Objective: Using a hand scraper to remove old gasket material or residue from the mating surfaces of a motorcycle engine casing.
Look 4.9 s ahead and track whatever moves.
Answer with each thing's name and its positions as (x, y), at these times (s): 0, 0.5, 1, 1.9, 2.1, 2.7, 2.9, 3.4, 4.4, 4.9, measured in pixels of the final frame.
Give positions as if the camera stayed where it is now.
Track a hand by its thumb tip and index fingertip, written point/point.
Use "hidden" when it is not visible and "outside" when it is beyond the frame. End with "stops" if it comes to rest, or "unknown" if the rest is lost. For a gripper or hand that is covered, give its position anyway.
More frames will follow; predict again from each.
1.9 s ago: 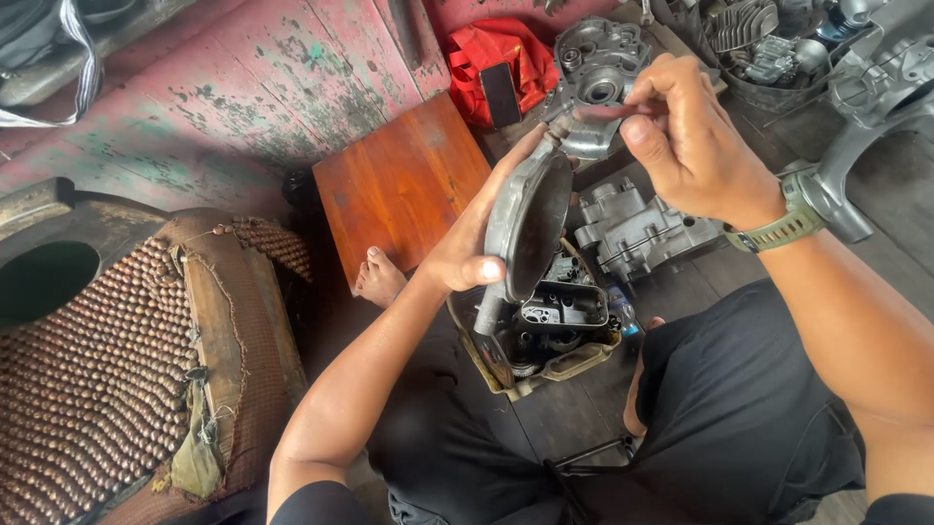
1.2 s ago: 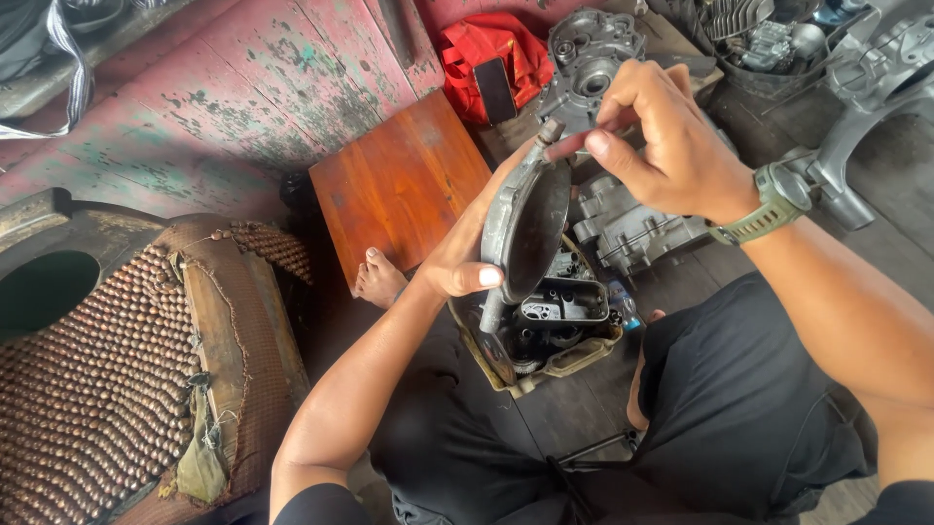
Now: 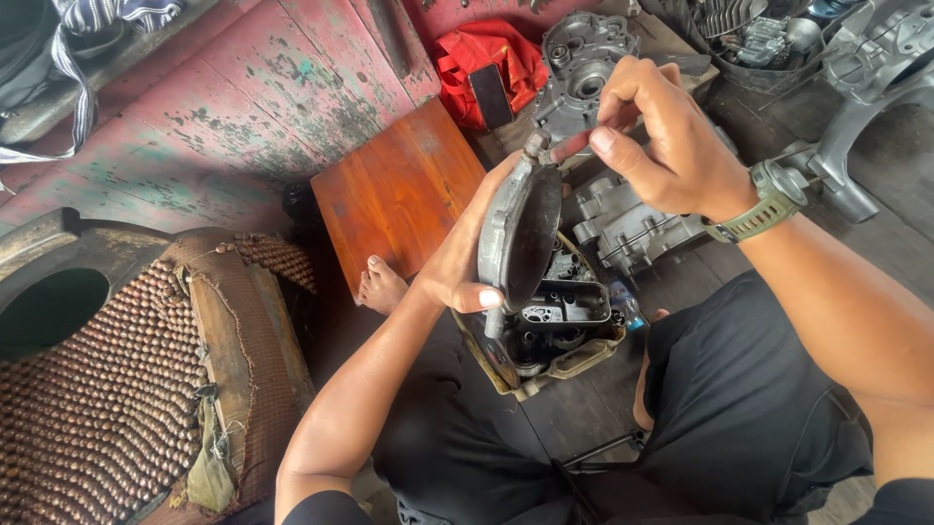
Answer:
gray metal engine cover: (520, 233) (521, 235) (521, 234) (522, 208) (524, 205) (514, 202) (518, 204) (516, 202) (518, 208) (529, 211)
red-handled wire brush: (587, 139) (583, 142) (578, 133) (593, 140) (582, 128) (584, 138) (569, 159) (563, 185) (582, 121) (591, 132)
left hand: (496, 303)/(533, 154) (507, 306)/(532, 160) (527, 309)/(525, 157) (578, 265)/(502, 136) (579, 263)/(504, 137) (559, 250)/(502, 137) (557, 247)/(498, 136) (561, 243)/(494, 138) (573, 251)/(492, 142) (579, 249)/(507, 144)
right hand: (599, 135)/(606, 116) (594, 142)/(599, 125) (590, 131)/(590, 136) (603, 138)/(597, 130) (596, 125)/(594, 121) (595, 138)/(597, 137) (577, 148)/(584, 157) (578, 179)/(575, 172) (596, 118)/(594, 111) (584, 154)/(570, 124)

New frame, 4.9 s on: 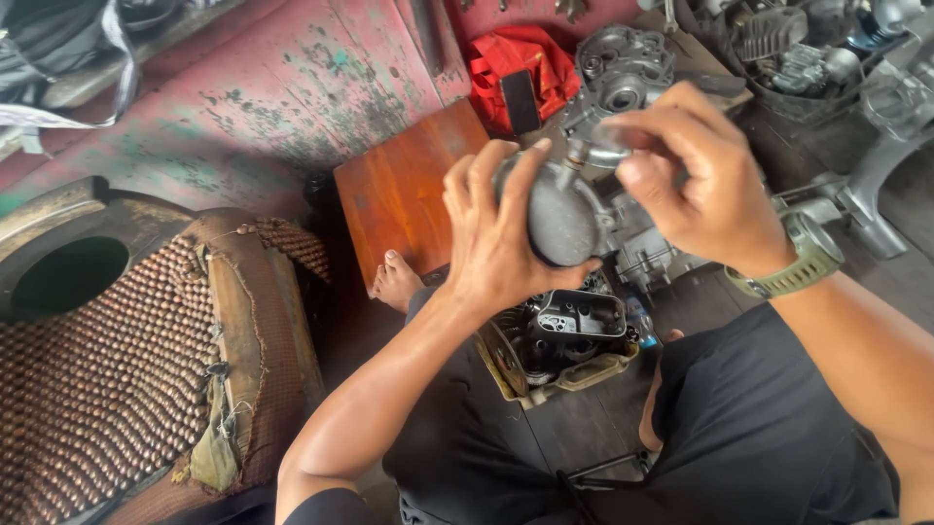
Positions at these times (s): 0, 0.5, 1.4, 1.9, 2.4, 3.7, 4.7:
gray metal engine cover: (558, 214) (577, 214) (570, 193) (549, 190) (543, 185) stops
red-handled wire brush: (630, 139) (612, 163) (629, 144) (591, 165) (593, 178) (581, 188) (589, 187)
left hand: (604, 256)/(543, 146) (604, 258)/(559, 163) (556, 215)/(551, 208) (542, 221)/(530, 206) (542, 228)/(527, 215) (533, 230)/(519, 220) (538, 232)/(521, 221)
right hand: (622, 161)/(609, 130) (604, 184)/(601, 168) (627, 158)/(633, 124) (596, 166)/(611, 157) (602, 178)/(617, 178) (590, 185)/(611, 195) (599, 189)/(602, 173)

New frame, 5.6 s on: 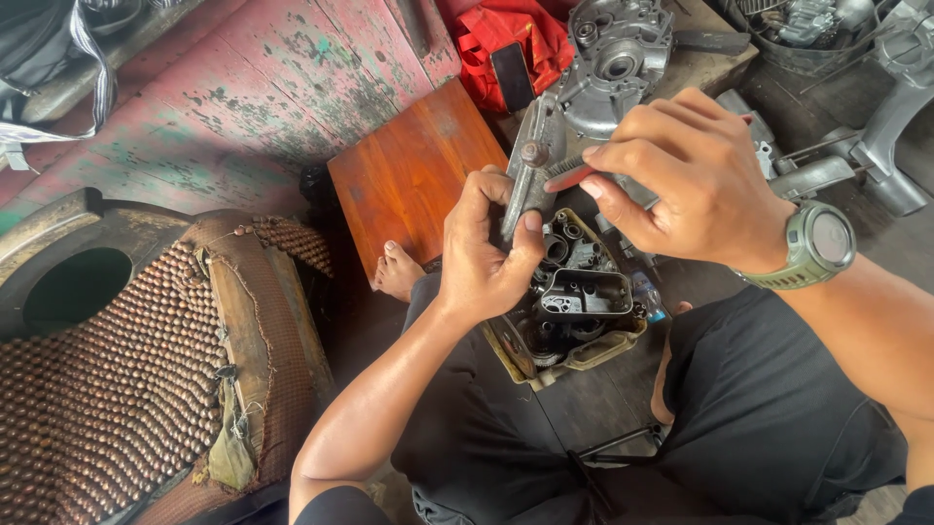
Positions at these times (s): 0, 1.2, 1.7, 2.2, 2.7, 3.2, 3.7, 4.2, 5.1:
red-handled wire brush: (584, 172) (578, 178) (574, 178) (567, 176) (560, 184) (562, 198) (581, 174) (576, 168) (619, 126)
left hand: (536, 220)/(517, 209) (537, 221)/(517, 210) (538, 218)/(515, 212) (536, 218)/(516, 210) (540, 216)/(514, 210) (540, 219)/(518, 209) (518, 219)/(503, 218) (522, 216)/(499, 227) (496, 222)/(475, 229)
right hand: (590, 173)/(598, 160) (583, 166)/(593, 172) (584, 168)/(592, 180) (578, 165)/(587, 174) (569, 173)/(572, 172) (573, 187)/(583, 194) (587, 182)/(594, 160) (578, 172)/(599, 171) (620, 128)/(641, 123)

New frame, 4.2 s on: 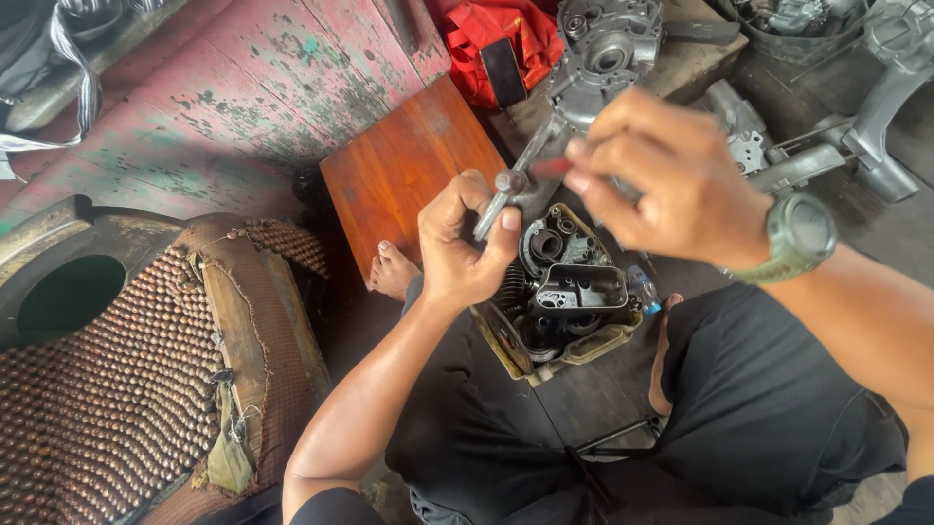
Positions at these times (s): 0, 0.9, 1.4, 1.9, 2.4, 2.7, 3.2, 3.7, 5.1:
gray metal engine cover: (531, 172) (521, 178) (523, 191) (542, 199) (559, 203) (562, 199) (558, 179) (542, 167) (535, 152)
red-handled wire brush: (566, 165) (607, 122) (614, 128) (612, 137) (606, 129) (603, 128) (597, 126) (567, 143) (538, 183)
left hand: (514, 214)/(491, 226) (489, 221)/(468, 228) (479, 227)/(467, 229) (478, 201)/(488, 200) (508, 204)/(514, 169) (511, 209)/(517, 182) (526, 211)/(523, 181) (536, 207)/(521, 176) (530, 210)/(516, 173)
right hand: (568, 169)/(589, 168) (609, 124)/(629, 119) (610, 136)/(597, 106) (579, 176)/(592, 151) (581, 156)/(607, 157) (580, 151)/(618, 154) (603, 137)/(576, 73) (576, 152)/(577, 139) (551, 194)/(565, 193)

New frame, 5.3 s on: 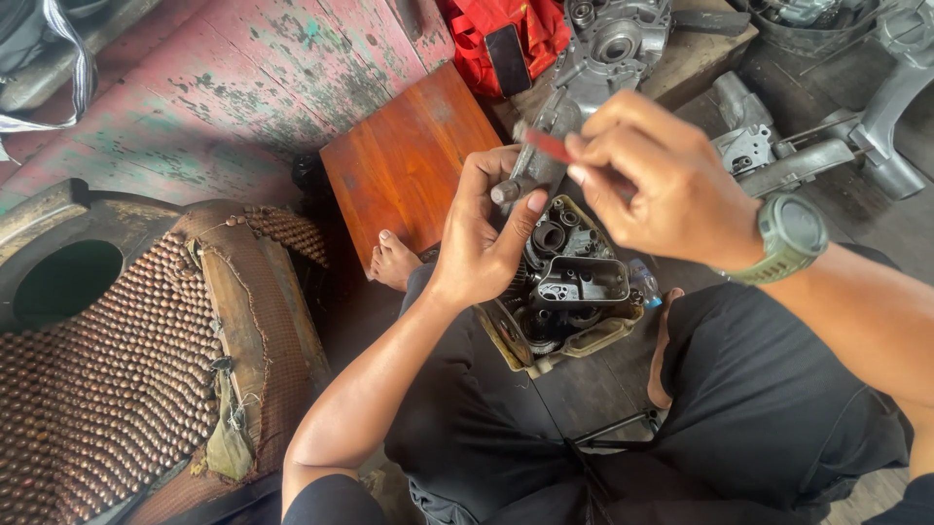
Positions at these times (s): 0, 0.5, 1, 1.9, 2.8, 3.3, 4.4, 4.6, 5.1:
red-handled wire brush: (562, 150) (566, 146) (548, 182) (555, 182) (563, 163) (547, 188) (546, 188) (565, 157) (564, 156)
left hand: (540, 203)/(525, 169) (540, 199)/(523, 173) (533, 195)/(515, 160) (525, 205)/(508, 170) stops
right hand: (571, 163)/(591, 167) (578, 157)/(593, 160) (567, 195)/(570, 190) (574, 191)/(586, 190) (579, 174)/(591, 171) (571, 197)/(572, 192) (572, 195)/(571, 190) (581, 167)/(599, 168) (582, 160)/(594, 164)

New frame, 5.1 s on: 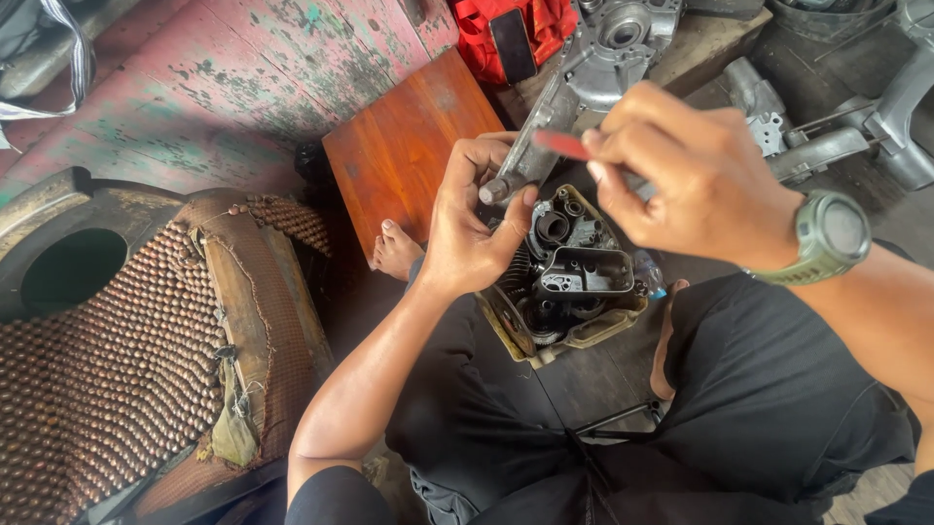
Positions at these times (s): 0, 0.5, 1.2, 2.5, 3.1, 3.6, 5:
red-handled wire brush: (576, 147) (602, 136) (591, 149) (583, 157) stops
right hand: (595, 152)/(608, 156) (631, 127)/(618, 139) (604, 138)/(608, 157) (587, 146)/(612, 169) (586, 150)/(607, 170) stops

